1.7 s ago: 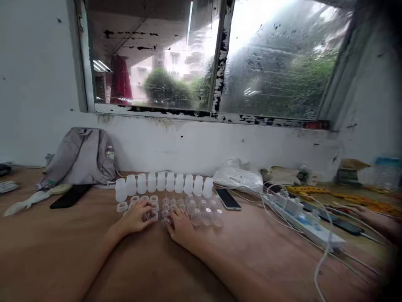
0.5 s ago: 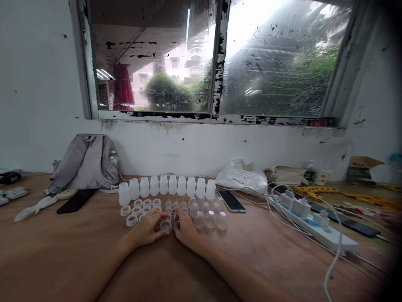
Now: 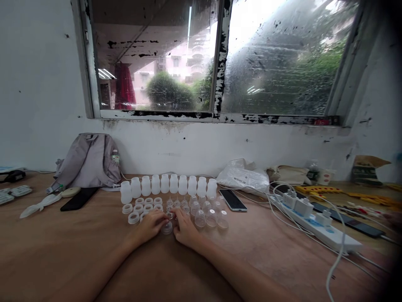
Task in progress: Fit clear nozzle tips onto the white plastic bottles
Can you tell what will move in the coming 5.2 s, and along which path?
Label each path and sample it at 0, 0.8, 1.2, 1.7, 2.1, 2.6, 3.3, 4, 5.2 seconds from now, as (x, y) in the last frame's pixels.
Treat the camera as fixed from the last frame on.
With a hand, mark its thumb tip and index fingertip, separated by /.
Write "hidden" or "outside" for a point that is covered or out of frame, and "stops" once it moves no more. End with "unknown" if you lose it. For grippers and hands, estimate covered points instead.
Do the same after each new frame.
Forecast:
white plastic bottle: (212, 189) (212, 189) (212, 189) (212, 189) (212, 189) (203, 182) (182, 210) (181, 212) (183, 222)
white screw collar ring: (167, 227) (183, 211) (183, 211) (178, 209) (175, 205) (172, 202) (171, 206) (171, 209) (173, 206)
clear nozzle tip: (170, 216) (184, 209) (184, 208) (175, 208) (172, 205) (168, 202) (167, 206) (167, 208) (169, 200)
left hand: (169, 221)/(170, 223) (182, 212)/(182, 204) (181, 213)/(182, 207) (176, 204)/(177, 207) (172, 202)/(172, 200) (169, 198)/(170, 199) (169, 199)/(170, 205) (170, 199)/(171, 210) (170, 201)/(171, 194)
right hand: (179, 229)/(169, 215) (189, 206)/(188, 205) (190, 206)/(187, 204) (185, 206)/(182, 200) (210, 187)/(219, 182) (199, 184)/(204, 178) (182, 216)/(182, 202) (183, 218)/(180, 202) (181, 209)/(173, 217)

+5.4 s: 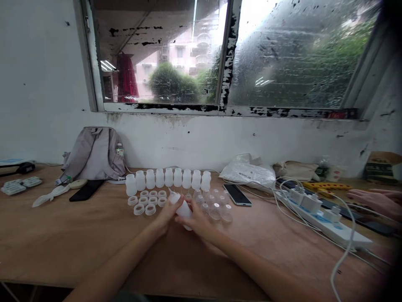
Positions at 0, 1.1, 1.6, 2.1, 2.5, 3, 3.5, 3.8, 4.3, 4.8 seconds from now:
white plastic bottle: (184, 213) (181, 220) (179, 218) (178, 218) (177, 217) (178, 217) (178, 218) (179, 218) (176, 212) (220, 171)
white screw collar ring: (175, 199) (173, 205) (172, 203) (179, 203) (179, 203) (180, 203) (180, 204) (180, 204) (178, 196) (225, 162)
clear nozzle tip: (171, 193) (170, 202) (170, 201) (179, 200) (179, 198) (180, 197) (180, 198) (180, 198) (179, 189) (226, 158)
clear dome cap: (203, 213) (203, 213) (203, 213) (197, 203) (181, 181) (180, 195) (179, 198) (179, 199) (179, 190) (226, 159)
left hand: (181, 196)/(183, 196) (183, 204)/(184, 201) (185, 206)/(183, 202) (191, 207)/(186, 204) (192, 217)/(188, 205) (189, 224)/(190, 214) (188, 224)/(190, 218) (188, 225)/(190, 218) (188, 210)/(181, 192) (167, 199)/(169, 193)
right hand: (179, 215)/(181, 203) (178, 228)/(176, 205) (194, 198)/(193, 201) (198, 201)/(200, 198) (185, 176)/(184, 174) (179, 193)/(179, 190) (180, 200)/(179, 195) (181, 201)/(179, 196) (179, 199)/(179, 185) (221, 159)/(229, 152)

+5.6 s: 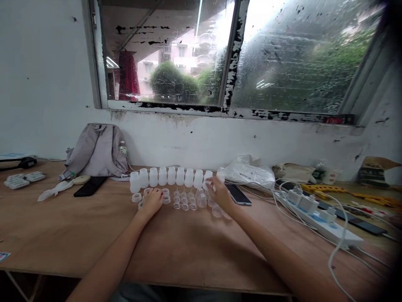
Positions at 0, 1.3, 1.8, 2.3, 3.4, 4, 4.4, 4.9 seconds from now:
white plastic bottle: (207, 179) (207, 179) (207, 179) (207, 179) (207, 179) (207, 179) (209, 180) (203, 202)
white screw collar ring: (166, 200) (186, 207) (186, 218) (188, 213) (194, 205) (192, 204) (185, 201) (180, 196)
clear nozzle tip: (193, 206) (194, 206) (187, 208) (189, 210) (192, 204) (188, 204) (182, 200) (176, 196)
left hand: (163, 195)/(163, 196) (187, 212)/(191, 201) (190, 218)/(190, 206) (189, 202)/(188, 207) (190, 202)/(188, 199) (194, 206)/(188, 204) (183, 195)/(182, 204) (176, 191)/(178, 200)
right hand: (209, 184)/(205, 182) (198, 211)/(192, 202) (199, 213)/(191, 206) (192, 214)/(190, 210) (200, 205)/(198, 202) (206, 192)/(201, 186) (207, 177)/(207, 175) (201, 189)/(203, 189)

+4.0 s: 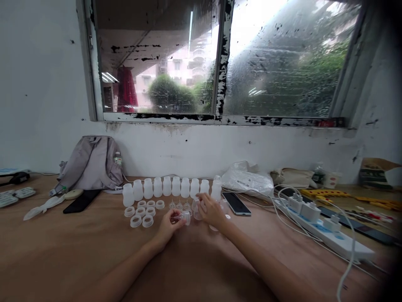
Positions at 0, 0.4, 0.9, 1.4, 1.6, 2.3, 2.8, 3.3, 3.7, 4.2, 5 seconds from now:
white plastic bottle: (205, 187) (203, 190) (195, 217) (184, 215) (187, 217) (188, 217) (188, 218) (189, 228) (188, 228) (182, 224) (183, 226)
white screw collar ring: (185, 218) (178, 215) (172, 209) (173, 211) (176, 212) (179, 212) (179, 213) (178, 215) (179, 215) (179, 208) (184, 212)
clear nozzle tip: (181, 217) (174, 214) (168, 209) (170, 210) (172, 210) (174, 209) (174, 210) (174, 210) (175, 211) (178, 202) (185, 206)
clear dome cap: (214, 223) (214, 223) (214, 223) (214, 223) (214, 223) (214, 223) (214, 223) (214, 223) (214, 223) (214, 223) (208, 212)
left hand: (187, 220)/(181, 217) (176, 208)/(176, 217) (168, 203)/(171, 213) (171, 207)/(172, 211) (175, 209)/(174, 210) (175, 209)/(173, 201) (177, 211)/(173, 201) (176, 209)/(176, 206) (178, 211)/(181, 215) (180, 213)/(181, 207) (188, 225)/(186, 209)
right hand: (200, 203)/(196, 197) (203, 187)/(203, 185) (195, 200)/(197, 200) (182, 227)/(185, 211) (184, 225)/(185, 209) (185, 223)/(187, 209) (184, 225)/(186, 211) (181, 222)/(182, 219) (182, 223)/(182, 215) (197, 206)/(199, 208) (204, 201)/(206, 201)

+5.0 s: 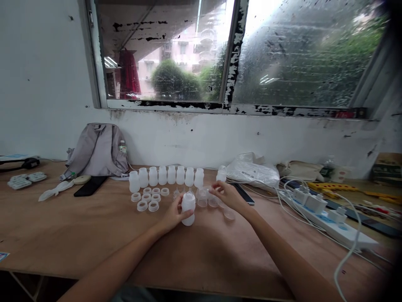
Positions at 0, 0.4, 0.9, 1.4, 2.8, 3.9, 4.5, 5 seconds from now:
white plastic bottle: (188, 211) (193, 212) (197, 214) (197, 213) (207, 179) stops
white screw collar ring: (189, 198) (193, 200) (197, 201) (196, 201) (209, 171) stops
white screw collar ring: (153, 206) (153, 206) (153, 206) (153, 206) hidden (153, 206) (173, 193) (181, 212)
clear nozzle tip: (190, 193) (193, 195) (197, 195) (196, 195) hidden (213, 166) stops
clear dome cap: (214, 199) (205, 187) (198, 193) (197, 195) hidden (213, 167) stops
left hand: (193, 210)/(190, 196) (198, 219)/(194, 200) (201, 224)/(197, 205) (202, 224)/(198, 206) (166, 198)/(167, 193) (155, 210)/(152, 207) (176, 196)/(175, 190) (185, 217)/(187, 207)
right hand: (209, 189)/(210, 189) (212, 185)/(211, 176) (203, 192)/(197, 188) (201, 194)/(197, 190) (209, 168)/(209, 164) (187, 211)/(185, 204) (186, 213)/(185, 210) (190, 210)/(185, 207)

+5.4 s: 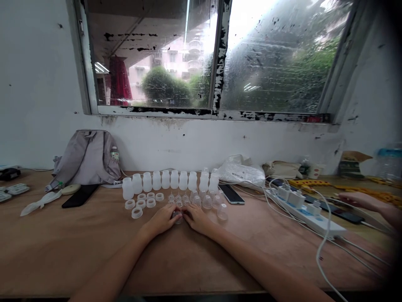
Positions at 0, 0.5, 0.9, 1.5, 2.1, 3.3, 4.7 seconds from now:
white plastic bottle: (192, 182) (192, 182) (192, 182) (192, 182) (192, 182) (200, 196) (185, 205)
white screw collar ring: (178, 218) (180, 213) (185, 212) (187, 213) (188, 212) (174, 200) (175, 202)
clear nozzle tip: (178, 215) (180, 211) (185, 209) (186, 210) (186, 209) (170, 200) (170, 200)
left hand: (181, 215)/(182, 213) (178, 202)/(179, 204) (180, 220)/(183, 210) (181, 221)/(184, 209) (187, 209)/(185, 209) (170, 196)/(173, 202) (171, 198)/(168, 194)
right hand: (185, 215)/(181, 212) (185, 214)/(184, 212) (190, 210)/(189, 209) (190, 208)/(189, 206) (191, 211)/(187, 209) (202, 183)/(202, 183) (186, 211)/(183, 198)

